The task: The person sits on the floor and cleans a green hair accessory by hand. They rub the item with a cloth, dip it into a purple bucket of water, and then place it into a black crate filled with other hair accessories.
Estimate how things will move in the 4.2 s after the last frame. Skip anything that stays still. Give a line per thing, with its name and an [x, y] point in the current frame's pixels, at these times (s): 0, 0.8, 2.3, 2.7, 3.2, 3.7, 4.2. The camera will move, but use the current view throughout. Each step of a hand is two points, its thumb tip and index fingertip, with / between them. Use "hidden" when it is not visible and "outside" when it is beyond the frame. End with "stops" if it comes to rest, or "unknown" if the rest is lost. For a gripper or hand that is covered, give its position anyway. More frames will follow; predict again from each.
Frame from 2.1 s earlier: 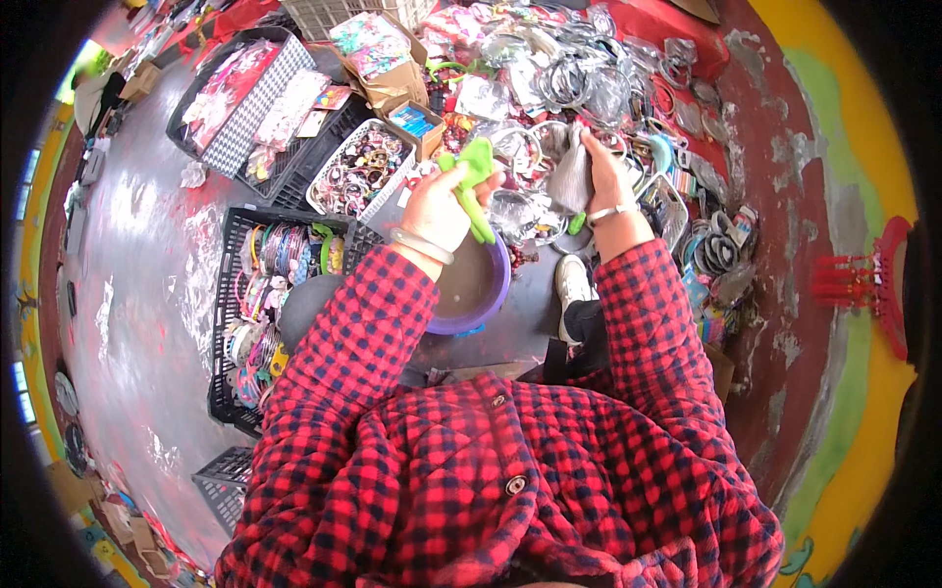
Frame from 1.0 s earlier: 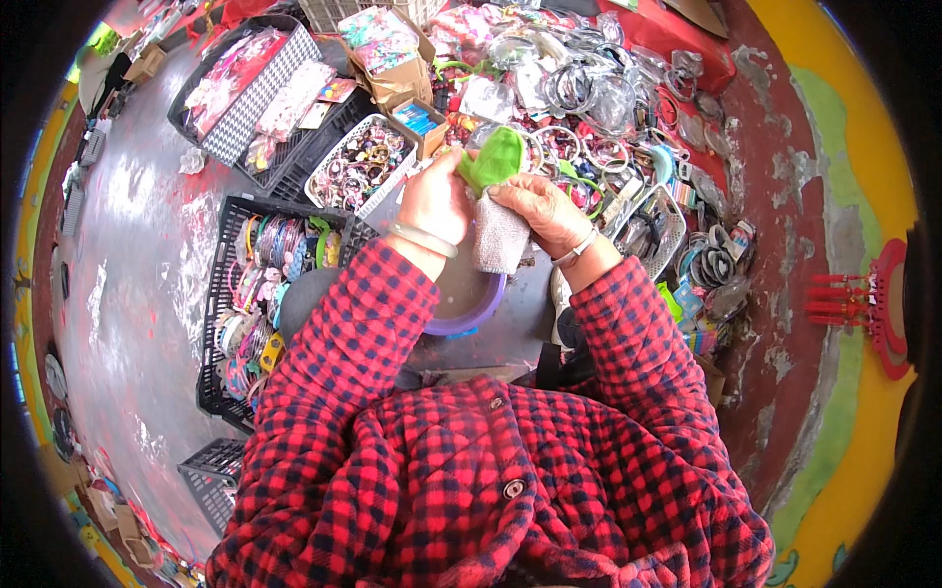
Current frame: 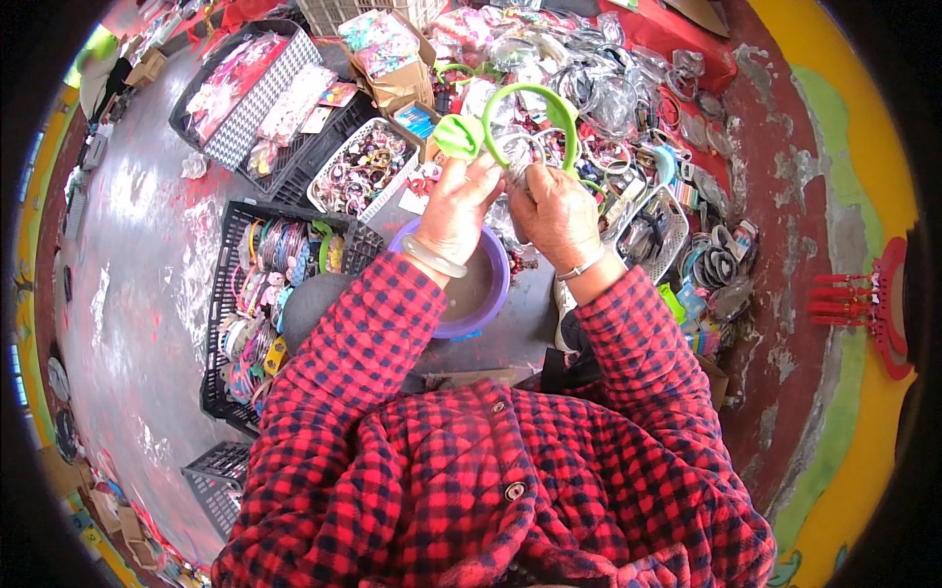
green headband with ears: [508, 110] [454, 161] [504, 231] [488, 230] [494, 246] [502, 202] [491, 188]
grey cleaning cloth: [518, 191] [530, 255] [575, 159] [490, 183] [487, 186] [545, 158] [532, 155]
left hand: [485, 165]/[489, 142] [431, 139]/[439, 122] [510, 195]/[528, 197] [482, 185]/[489, 168] [467, 160]/[507, 161] [470, 160]/[514, 173] [497, 188]/[505, 167]
right hand: [519, 187]/[535, 189] [520, 219]/[510, 220] [605, 135]/[591, 123] [509, 194]/[497, 178] [507, 204]/[497, 179] [547, 166]/[549, 147] [532, 173]/[535, 151]

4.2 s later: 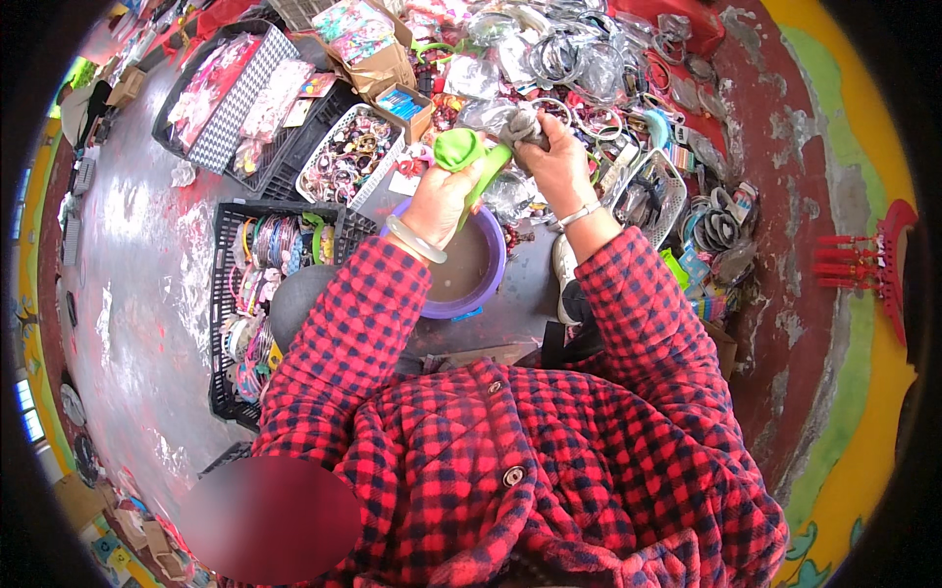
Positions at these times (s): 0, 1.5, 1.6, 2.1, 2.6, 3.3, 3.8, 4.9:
green headband with ears: [474, 162] [455, 158] [468, 162] [469, 161] [464, 164] [427, 139] [459, 136] [469, 161]
grey cleaning cloth: [515, 125] [482, 151] [501, 131] [502, 133] [526, 119] [462, 229] [598, 125] [552, 176]
left hand: [480, 161]/[487, 139] [477, 165]/[481, 136] [477, 165]/[479, 135] [478, 166]/[485, 144] [448, 144]/[462, 129] [399, 129]/[412, 108] [461, 147]/[465, 126] [459, 166]/[466, 149]
right hand: [516, 143]/[518, 121] [497, 164]/[494, 138] [508, 148]/[509, 123] [507, 154]/[508, 133] [521, 131]/[529, 109] [488, 241]/[457, 224] [631, 116]/[608, 75] [545, 128]/[533, 127]

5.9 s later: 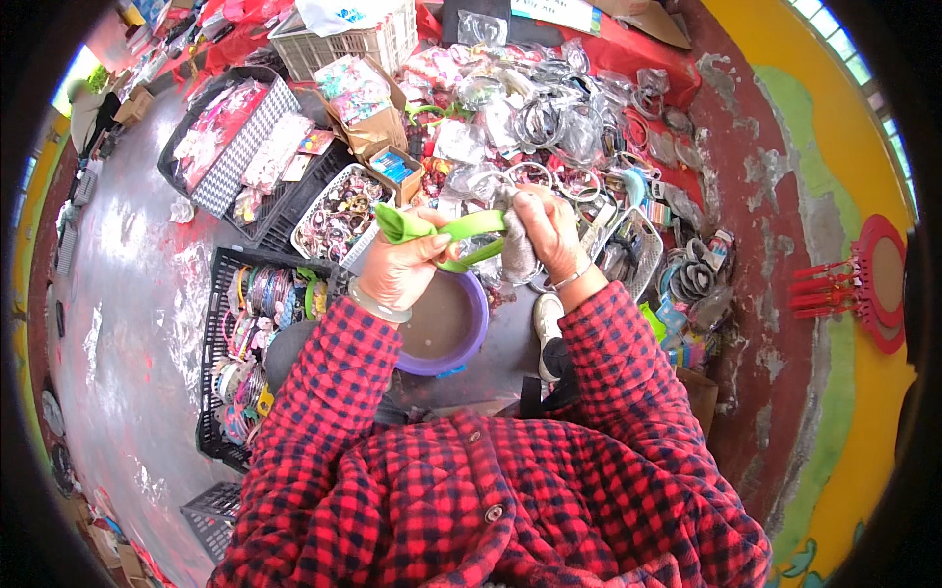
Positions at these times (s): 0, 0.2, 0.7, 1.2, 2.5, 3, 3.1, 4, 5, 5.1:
green headband with ears: [453, 231] [453, 228] [455, 237] [443, 239] [442, 243] [466, 213] [473, 230] [468, 211] [462, 232] [469, 228]
grey cleaning cloth: [517, 245] [518, 250] [511, 256] [489, 240] [491, 267] [534, 235] [521, 247] [528, 196] [478, 210] [499, 205]
left hand: [441, 238]/[446, 222] [432, 239]/[440, 224] [451, 242]/[458, 232] [468, 257]/[471, 240] [459, 252]/[462, 240] [419, 206]/[414, 177] [438, 214]/[413, 176] [457, 231]/[479, 224] [470, 235]/[483, 228] [473, 244]/[487, 236]
right hand: [518, 200]/[514, 212] [520, 197]/[517, 218] [513, 210]/[512, 218] [488, 229]/[503, 235] [481, 235]/[493, 238] [531, 183]/[518, 209] [508, 205]/[520, 220] [541, 180]/[531, 165] [486, 228]/[486, 212] [497, 213]/[499, 201]

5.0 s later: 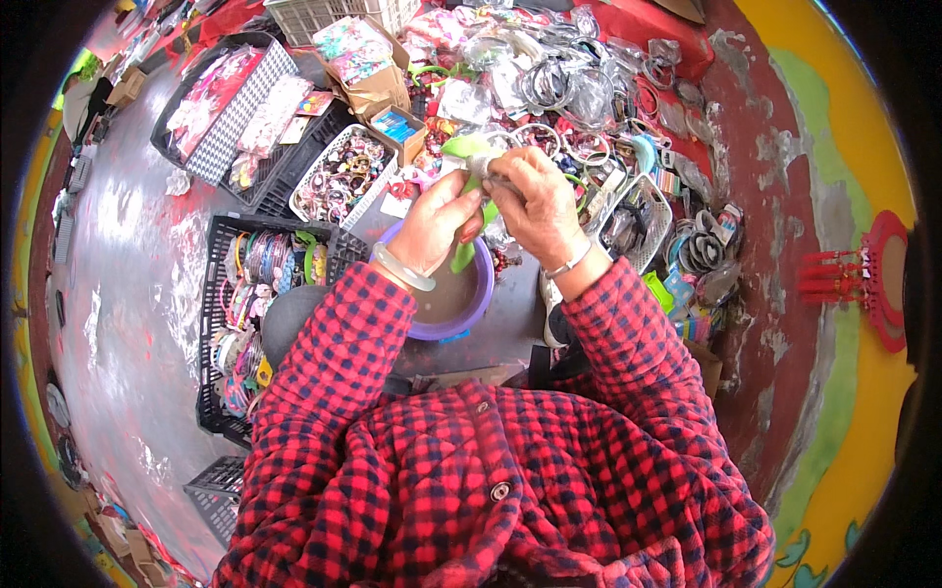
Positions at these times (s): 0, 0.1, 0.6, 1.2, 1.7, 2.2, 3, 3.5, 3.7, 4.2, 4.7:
green headband with ears: [469, 188] [477, 184] [477, 199] [472, 192] [470, 198] [420, 162] [444, 161] [452, 173] [474, 185] [459, 173] [423, 176]
grey cleaning cloth: [487, 165] [510, 161] [489, 166] [501, 173] [497, 169] [576, 148] [493, 172] [496, 170] [515, 160] [498, 171] [546, 157]
left hand: [479, 191]/[492, 184] [482, 201]/[496, 193] [480, 205]/[491, 204] [459, 182]/[468, 195] [458, 177]/[463, 210] [376, 150]/[396, 176] [462, 187]/[473, 189] [476, 200]/[482, 206] [489, 215]/[496, 217] [478, 200]/[492, 203] [403, 151]/[425, 148]
right hand: [497, 184]/[497, 168] [508, 169]/[510, 156] [497, 176]/[499, 165] [503, 199]/[501, 156] [501, 194]/[499, 157] [582, 131]/[577, 120] [483, 181]/[486, 174] [492, 177]/[505, 165] [507, 162]/[517, 152] [498, 174]/[505, 161] [576, 129]/[558, 121]

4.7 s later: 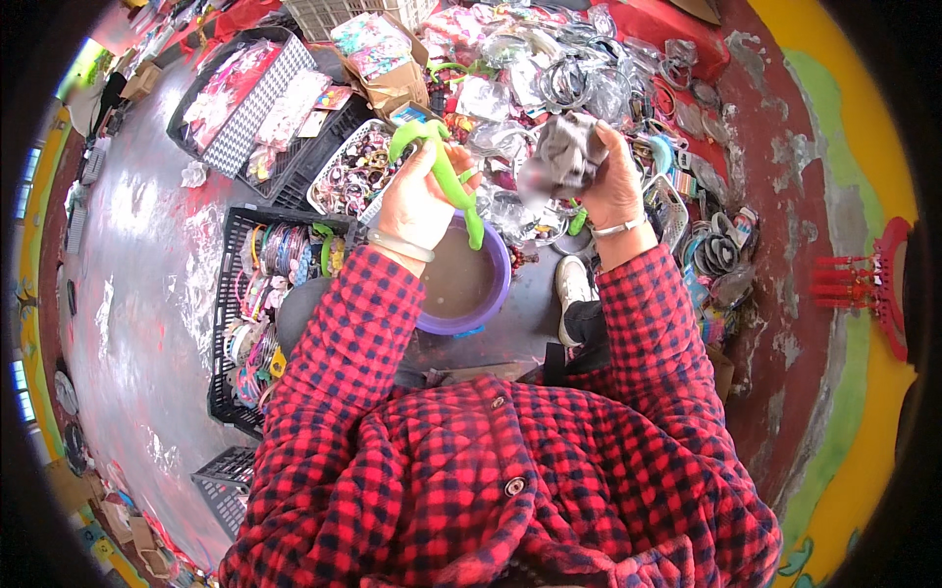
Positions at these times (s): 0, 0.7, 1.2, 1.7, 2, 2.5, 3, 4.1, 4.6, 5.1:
green headband with ears: [445, 169] [441, 162] [437, 162] [455, 147] [449, 157] [439, 156] [438, 164] [461, 195] [455, 189] [423, 180]
grey cleaning cloth: [567, 153] [459, 165] [528, 178] [482, 206] [481, 213] [477, 218] [493, 214] [488, 255] stops
left hand: [425, 144]/[446, 142] [435, 150]/[465, 142] [418, 139]/[440, 130] [461, 157]/[480, 145] [466, 153]/[478, 141] [418, 132]/[445, 130] [419, 136]/[452, 142] [432, 146]/[461, 157] [435, 146]/[462, 148] [399, 136]/[411, 148]
right hand: [597, 126]/[579, 118] [465, 203]/[456, 168] [553, 137]/[536, 144] [487, 171]/[468, 166] [479, 181]/[465, 177] [472, 210]/[469, 199] [504, 179]/[485, 181] [482, 213]/[481, 198] [477, 208]/[465, 174] [469, 219]/[474, 219]

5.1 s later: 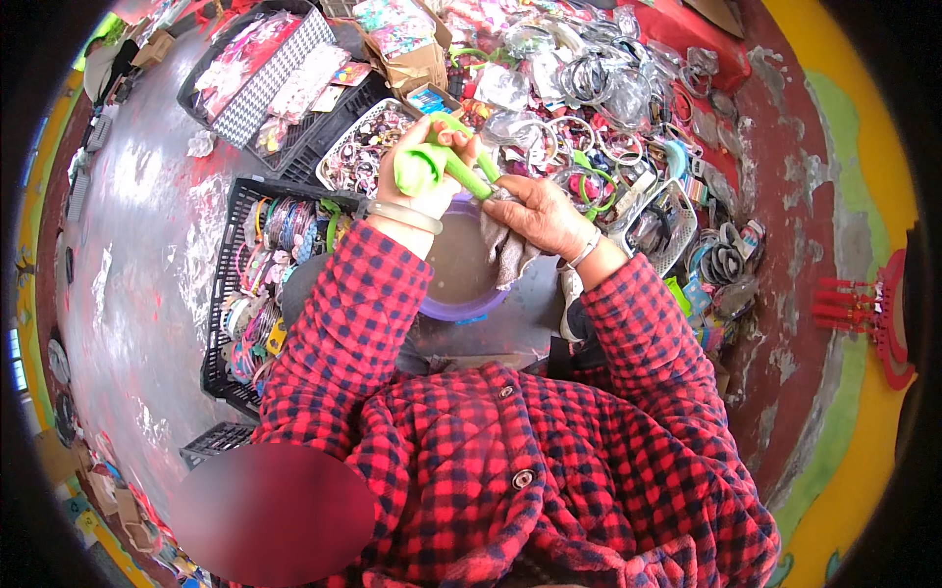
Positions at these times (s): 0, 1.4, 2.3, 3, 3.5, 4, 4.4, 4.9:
green headband with ears: [445, 162] [467, 163] [466, 171] [502, 161] [523, 174] [504, 168] [527, 144] [530, 142]
grey cleaning cloth: [509, 245] [475, 226] [476, 237] [599, 131] [551, 143] [521, 162] [588, 181] [559, 221]
left hand: [423, 115]/[435, 128] [441, 128]/[466, 137] [439, 134]/[459, 147] [526, 187]/[539, 164] [535, 229]/[558, 198] [529, 224]/[542, 206] [522, 214]/[538, 209] [515, 199]/[535, 154]
right hand: [489, 205]/[493, 206] [499, 237]/[473, 219] [502, 250]/[471, 236] [602, 153]/[604, 116] [571, 163]/[554, 139] [555, 181]/[533, 162] [594, 142]/[583, 146] [542, 183]/[531, 180]

